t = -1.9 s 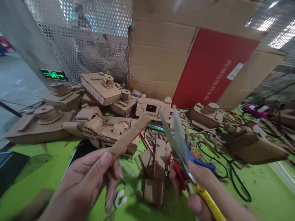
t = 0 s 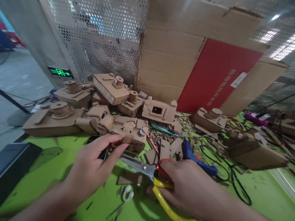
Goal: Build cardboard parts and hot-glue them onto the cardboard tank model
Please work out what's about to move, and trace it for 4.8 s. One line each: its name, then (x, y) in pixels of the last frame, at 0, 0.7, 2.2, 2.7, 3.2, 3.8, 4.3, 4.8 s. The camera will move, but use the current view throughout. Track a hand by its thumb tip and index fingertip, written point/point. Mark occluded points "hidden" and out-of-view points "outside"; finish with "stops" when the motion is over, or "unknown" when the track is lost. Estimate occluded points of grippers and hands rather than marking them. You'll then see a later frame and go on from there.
red and yellow handled scissors: (150, 172) (174, 172) (165, 179) (162, 181) (161, 185) (181, 170) (179, 169) (171, 177)
cardboard strip with red edge: (128, 140) (137, 147) (126, 144) (129, 151) (135, 165) (134, 155) (141, 156) (141, 155)
left hand: (125, 145)/(125, 141) (138, 159)/(136, 147) (131, 154)/(132, 159) (136, 158)/(137, 171) (139, 168)/(141, 187) (141, 155)/(142, 169) (145, 161)/(143, 171) (143, 159)/(139, 162)
right hand: (156, 185)/(166, 183) (165, 196)/(172, 183) (162, 195)/(170, 198) (162, 203)/(166, 197) (159, 207)/(163, 199) (178, 196)/(163, 178) (176, 186)/(166, 184) (160, 192)/(163, 186)

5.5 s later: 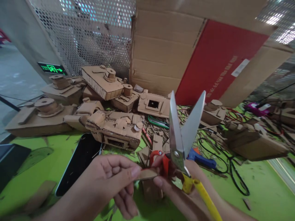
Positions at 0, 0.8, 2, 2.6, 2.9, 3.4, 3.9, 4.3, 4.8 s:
red and yellow handled scissors: (180, 161) (163, 173) (160, 181) (157, 183) (168, 170) (179, 134) (161, 142) (156, 141) (156, 141)
cardboard strip with red edge: (147, 174) (110, 146) (123, 158) (128, 167) (126, 165) (141, 161) (145, 165) (149, 172) (143, 176)
left hand: (149, 171)/(144, 179) (121, 148)/(123, 151) (127, 158)/(133, 170) (132, 168)/(140, 179) (134, 166)/(135, 182) (138, 163)/(136, 166) (144, 172)/(141, 178) (148, 182)/(144, 184) (146, 182)/(144, 188)
right hand: (150, 179)/(154, 179) (159, 198)/(163, 186) (160, 202)/(159, 200) (153, 202)/(157, 200) (154, 182)/(166, 190) (179, 143)/(184, 144) (166, 150)/(168, 150) (155, 173)/(149, 167) (154, 188)/(145, 182)

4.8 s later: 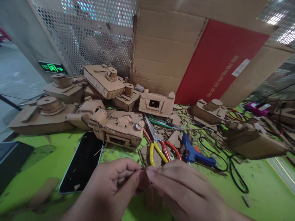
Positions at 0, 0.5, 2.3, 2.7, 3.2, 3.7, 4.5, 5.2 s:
red and yellow handled scissors: (157, 140) (157, 140) (157, 140) (157, 140) (157, 140) (157, 140) (167, 135) (204, 131)
cardboard strip with red edge: (145, 173) (141, 172) hidden (154, 196) (154, 186) (153, 183) (134, 149) (130, 145)
left hand: (148, 179)/(145, 185) (156, 177)/(154, 179) unknown
right hand: (156, 184)/(147, 178) (155, 185)/(142, 179) outside (153, 217)/(157, 218) (155, 188)/(166, 207) (160, 181)/(167, 190) (168, 154)/(167, 138) (235, 149)/(180, 129)

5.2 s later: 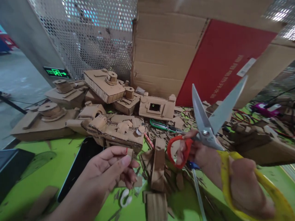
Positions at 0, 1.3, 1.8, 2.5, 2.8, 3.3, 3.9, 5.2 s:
red and yellow handled scissors: (210, 140) (184, 189) (175, 192) (165, 155) (165, 154) (165, 154) (165, 154) (189, 175)
cardboard strip with red edge: (130, 153) (133, 160) (130, 160) (145, 170) (146, 176) (151, 185) (154, 189) (130, 162)
left hand: (135, 158)/(130, 156) (137, 162)/(136, 173) (134, 161)/(133, 164) (140, 171)/(148, 175) (145, 181)/(152, 197) (151, 188)/(157, 185) (149, 191)/(151, 193) (133, 161)/(127, 166)
right hand: (247, 164)/(183, 135) (212, 209)/(176, 198) (165, 201)/(167, 207) (176, 164)/(168, 157) (167, 188)/(156, 174) (161, 192)/(152, 184) (160, 193)/(157, 185) (179, 220)/(172, 167)

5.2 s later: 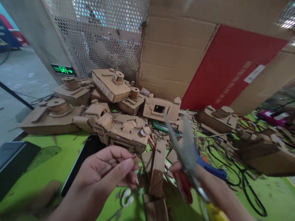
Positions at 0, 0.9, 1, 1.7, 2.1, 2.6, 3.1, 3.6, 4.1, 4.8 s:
red and yellow handled scissors: (194, 178) (164, 187) (164, 187) (177, 160) (169, 164) (174, 171) stops
cardboard strip with red edge: (136, 160) (135, 165) (135, 165) (137, 162) (144, 167) (147, 171) (151, 177) (155, 180) (188, 161) (199, 158)
blue hot glue gun: (205, 165) (205, 165) (205, 165) (205, 165) (205, 165) (204, 162) (205, 165) (221, 165) (245, 171) (250, 163)
left hand: (139, 160)/(132, 165) (145, 161)/(138, 167) (144, 163)/(139, 168) (142, 163)/(139, 169) (149, 165)/(144, 167) (150, 172)/(144, 170) (157, 176)/(149, 174) (159, 179)/(155, 177) (192, 161)/(187, 158) (209, 164)/(206, 165)
right hand: outside/(176, 169) (158, 220)/(159, 185) (160, 217)/(160, 187) (171, 165)/(178, 162) (179, 175)/(174, 164) (211, 163)/(197, 160) (207, 170)/(201, 154) (221, 167)/(207, 150) (217, 169)/(210, 156) (213, 164)/(209, 156)

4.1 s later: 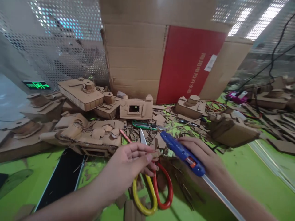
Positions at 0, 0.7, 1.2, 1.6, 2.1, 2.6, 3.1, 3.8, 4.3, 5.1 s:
cardboard strip with red edge: (154, 155) (163, 150) (164, 148) (163, 149) (168, 152) (169, 153) (170, 156) (160, 144) stops
blue hot glue gun: (183, 154) (187, 146) (188, 149) (188, 151) (212, 140) (213, 146) (213, 150) (208, 159) (206, 159) (208, 160)
left hand: (157, 154)/(155, 152) (171, 154)/(170, 154) (173, 151)/(169, 153) (183, 150)/(172, 154) (178, 154)/(173, 159) (174, 151)/(176, 154) (171, 154)/(169, 165) (162, 141)/(163, 146) stops
right hand: (184, 156)/(176, 146) (180, 152)/(176, 145) (181, 155)/(178, 150) (179, 156)/(176, 154) (186, 146)/(186, 144) (177, 159)/(183, 155) (181, 153)/(184, 155) (183, 166)/(199, 177) (180, 165)/(194, 177) (181, 165)/(195, 178)

